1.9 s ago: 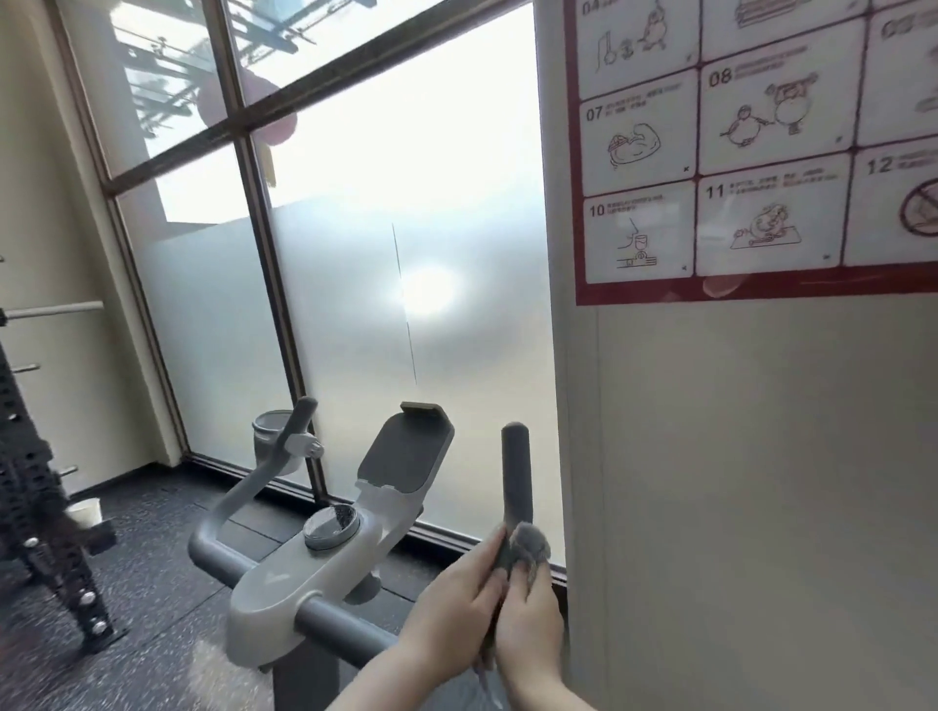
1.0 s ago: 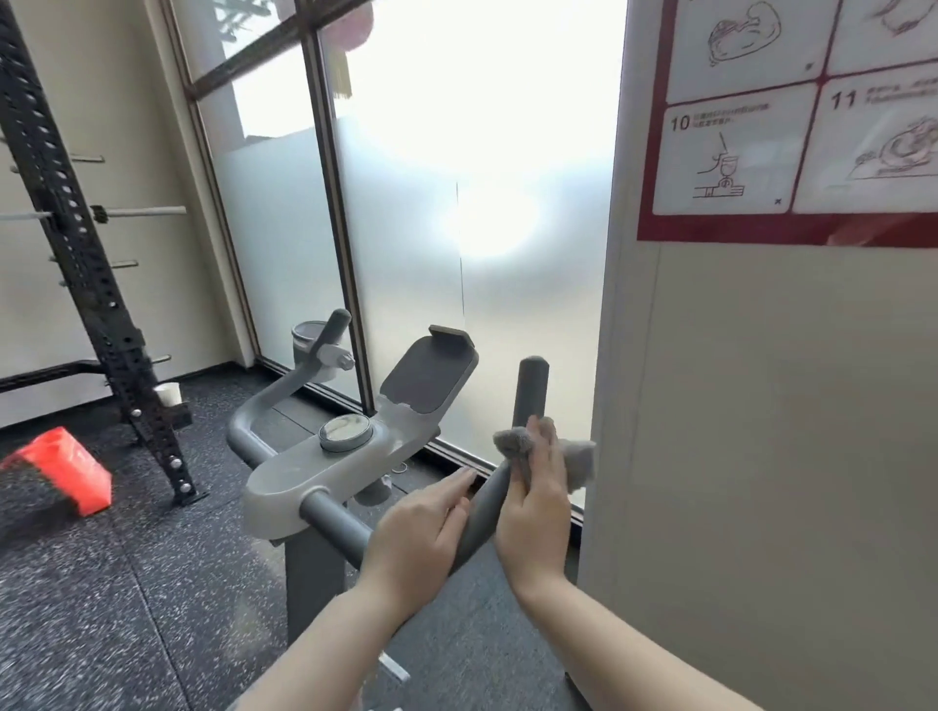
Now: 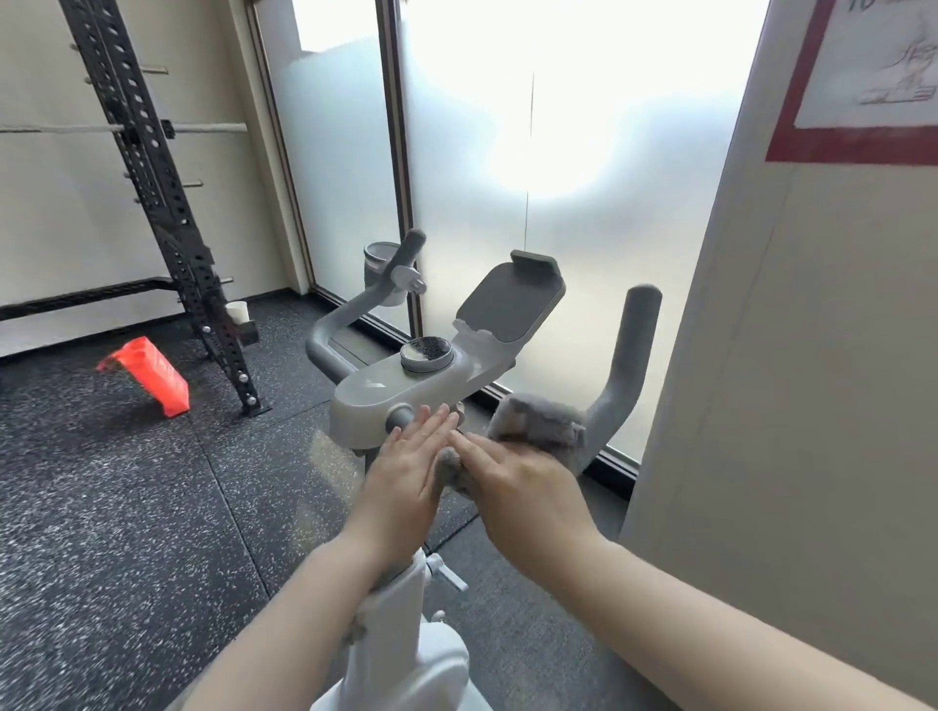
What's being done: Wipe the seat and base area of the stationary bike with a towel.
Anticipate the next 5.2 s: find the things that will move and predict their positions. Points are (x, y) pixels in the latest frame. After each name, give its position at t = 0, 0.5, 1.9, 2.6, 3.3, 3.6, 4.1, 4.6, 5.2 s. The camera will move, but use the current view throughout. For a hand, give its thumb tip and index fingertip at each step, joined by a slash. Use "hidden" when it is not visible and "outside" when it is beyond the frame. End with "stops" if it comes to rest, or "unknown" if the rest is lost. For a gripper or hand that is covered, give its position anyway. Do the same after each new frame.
gray towel: (525, 428) (486, 447) (497, 482) (590, 402) (743, 667) (686, 686) outside outside outside
left hand: (450, 445)/(456, 408) (418, 421)/(434, 381) (426, 430)/(448, 402) (586, 443)/(562, 393) (584, 705)/outside outside outside outside outside
right hand: (480, 502)/(459, 449) (446, 502)/(436, 455) (516, 515)/(484, 476) (639, 418)/(609, 391) (719, 610)/(707, 616) (679, 662)/(662, 659) outside outside outside

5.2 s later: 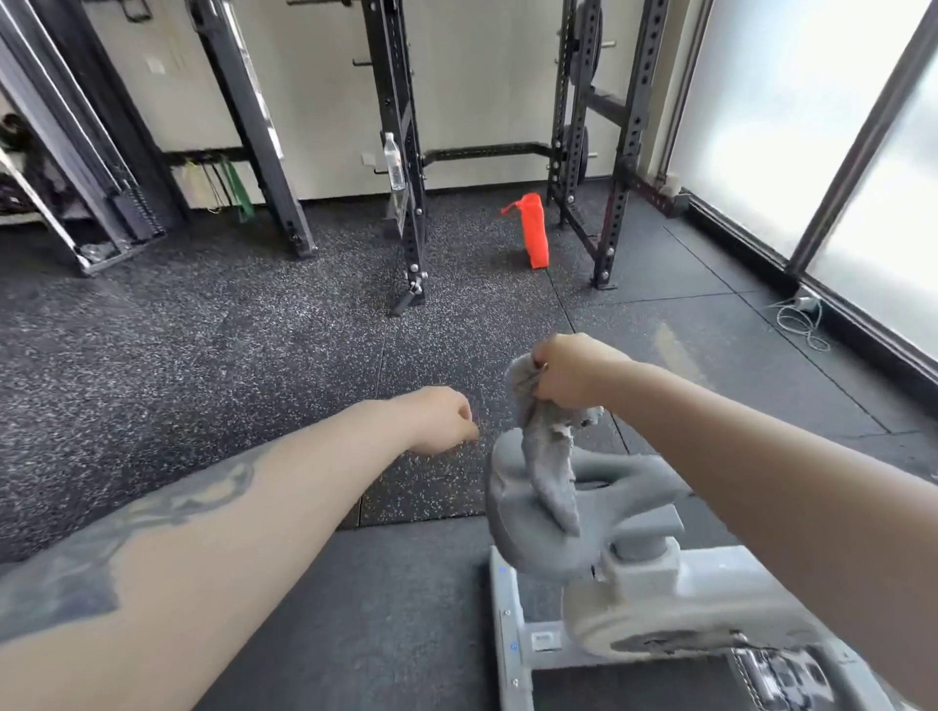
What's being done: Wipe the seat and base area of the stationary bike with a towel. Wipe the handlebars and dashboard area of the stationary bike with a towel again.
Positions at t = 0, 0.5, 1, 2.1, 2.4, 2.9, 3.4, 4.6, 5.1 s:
gray towel: (548, 440) (452, 362) (540, 319) (872, 236) outside outside outside outside outside
left hand: (480, 426)/(471, 427) (404, 323)/(409, 324) (511, 264)/(516, 269) (864, 203)/(865, 214) outside outside outside outside outside
right hand: (547, 377)/(538, 380) (470, 333)/(470, 336) (563, 301)/(560, 304) (929, 208)/outside outside outside outside outside outside

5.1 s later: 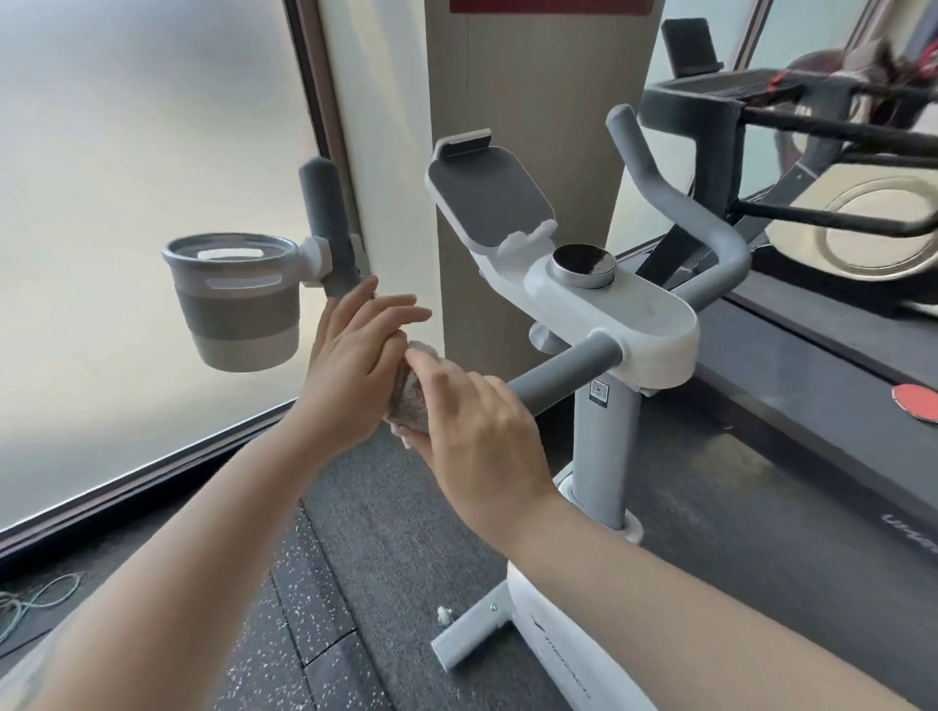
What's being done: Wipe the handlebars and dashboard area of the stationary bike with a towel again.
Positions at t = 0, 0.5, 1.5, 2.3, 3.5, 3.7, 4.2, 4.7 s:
gray towel: (410, 393) (599, 333) (542, 360) (547, 405) (388, 337) (401, 341) (425, 403) (357, 261)
left hand: (390, 328)/(427, 312) (464, 375)/(487, 372) (479, 357)/(490, 373) (466, 355)/(482, 354) (266, 285)/(305, 265) (269, 285)/(305, 264) (279, 263)/(303, 214) (287, 219)/(317, 138)
right hand: (407, 408)/(422, 346) (674, 342)/(640, 303) (570, 419)/(555, 370) (551, 373)/(535, 348) (384, 319)/(406, 305) (393, 346)/(414, 322) (352, 294)/(380, 258) (355, 259)/(384, 227)

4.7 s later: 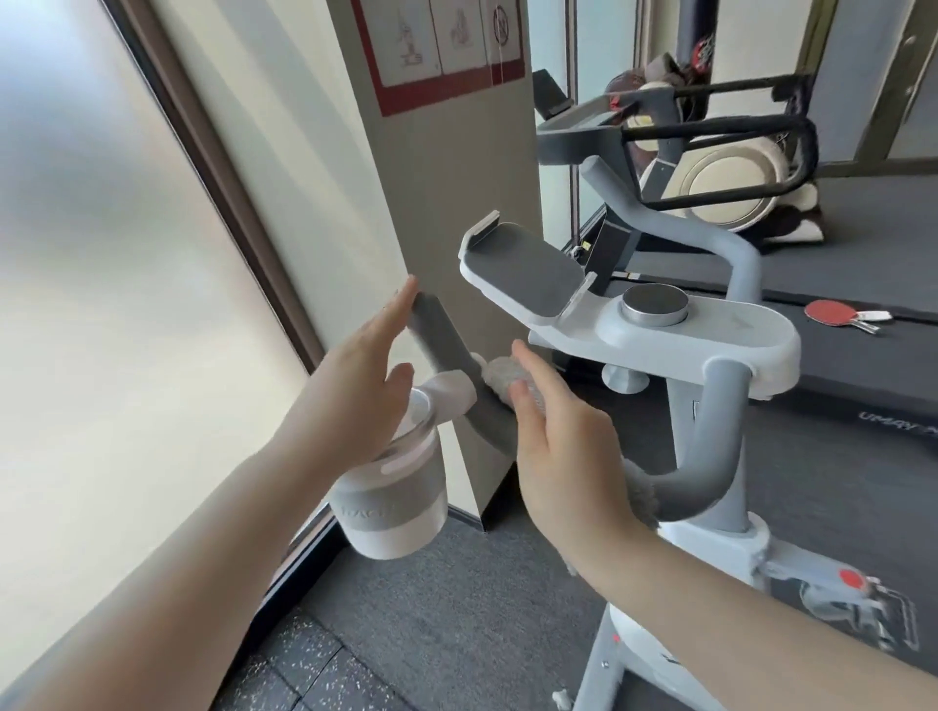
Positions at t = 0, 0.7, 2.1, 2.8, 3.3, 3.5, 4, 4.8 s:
gray towel: (510, 381) (379, 296) (446, 348) (554, 446) (699, 382) (671, 401) (695, 381) (700, 481)
left hand: (400, 365)/(419, 274) (388, 386)/(407, 386) (425, 384)/(424, 385) (497, 430)/(517, 376) (627, 442)/(604, 410) (630, 433)/(601, 405) (619, 437)/(587, 410) (602, 448)/(585, 412)
right hand: (518, 381)/(518, 338) (379, 306)/(358, 302) (428, 278)/(412, 306) (588, 460)/(541, 414) (769, 404)/(716, 369) (761, 395)/(704, 377) (746, 396)/(693, 392) (707, 507)/(668, 453)

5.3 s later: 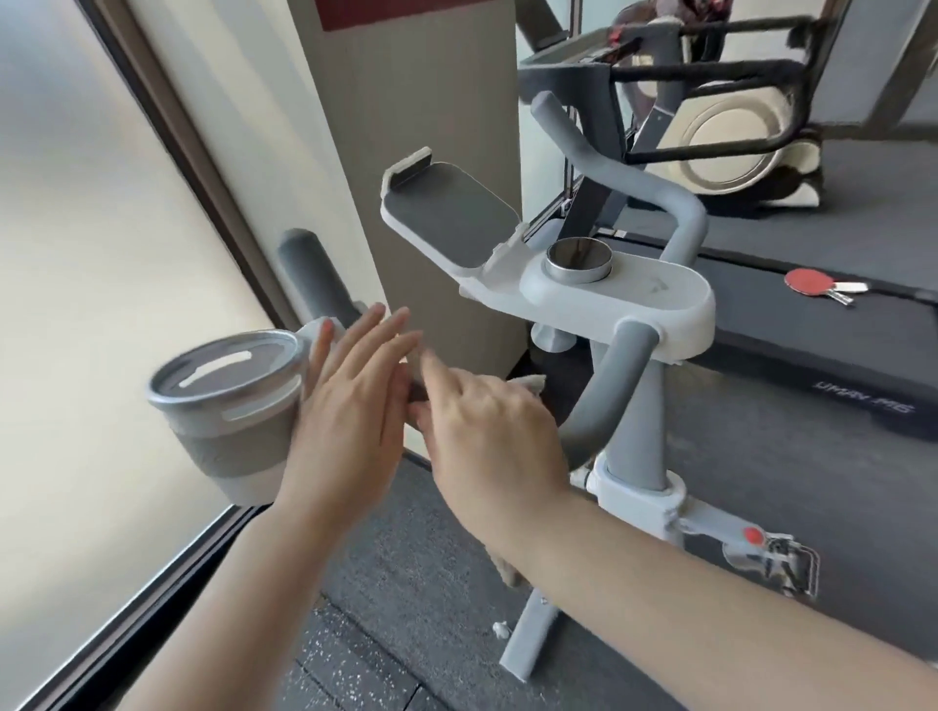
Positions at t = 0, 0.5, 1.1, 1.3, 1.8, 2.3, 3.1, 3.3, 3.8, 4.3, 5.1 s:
gray towel: (520, 388) (414, 392) (433, 395) (439, 396) (600, 387) (606, 353) (608, 334) (618, 338) (623, 357) (611, 337) (647, 330)
left hand: (401, 364)/(421, 339) (367, 356)/(419, 326) (360, 366)/(399, 304) (394, 376)/(423, 354) (526, 413)/(525, 414) (518, 410)/(515, 402) (612, 318)/(596, 284) (590, 295)/(605, 283) (619, 291)/(609, 319) (581, 260)/(605, 289) (537, 275)/(519, 290)
right hand: (426, 414)/(438, 365) (395, 401)/(429, 368) (395, 393)/(407, 348) (480, 454)/(437, 401) (618, 373)/(591, 349) (627, 351)/(606, 306) (689, 306)/(685, 307) (620, 337)/(579, 352) (642, 296)/(614, 272) (630, 344)/(628, 276) (712, 275)/(668, 243)

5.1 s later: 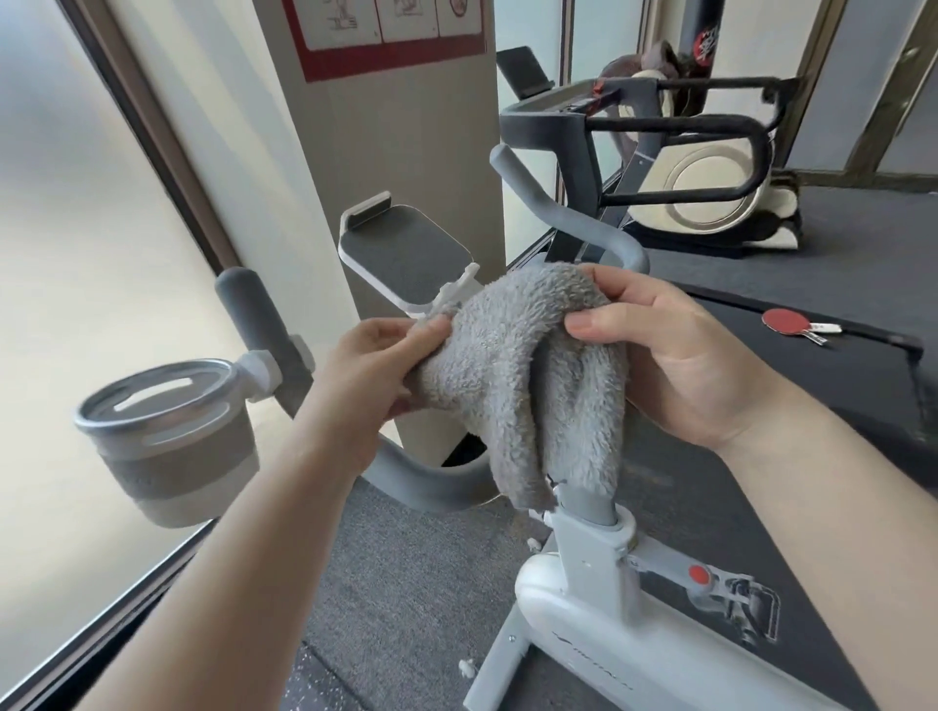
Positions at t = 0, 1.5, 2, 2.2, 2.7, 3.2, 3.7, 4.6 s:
gray towel: (535, 374) (527, 381) (506, 398) (524, 416) (381, 422) (337, 393) (276, 315) (190, 269)
left hand: (447, 320)/(439, 331) (410, 415)/(429, 433) (407, 417)/(423, 433) (408, 416)/(427, 424) (315, 425)/(330, 359) (230, 388)/(241, 338) (233, 397)/(252, 358) (225, 389)/(238, 362)
right hand: (568, 330)/(533, 301) (541, 406)/(523, 388) (510, 402)/(498, 398) (512, 417)/(506, 388) (341, 453)/(324, 435) (356, 455)/(348, 399) (230, 260)/(223, 251) (193, 306)/(213, 317)

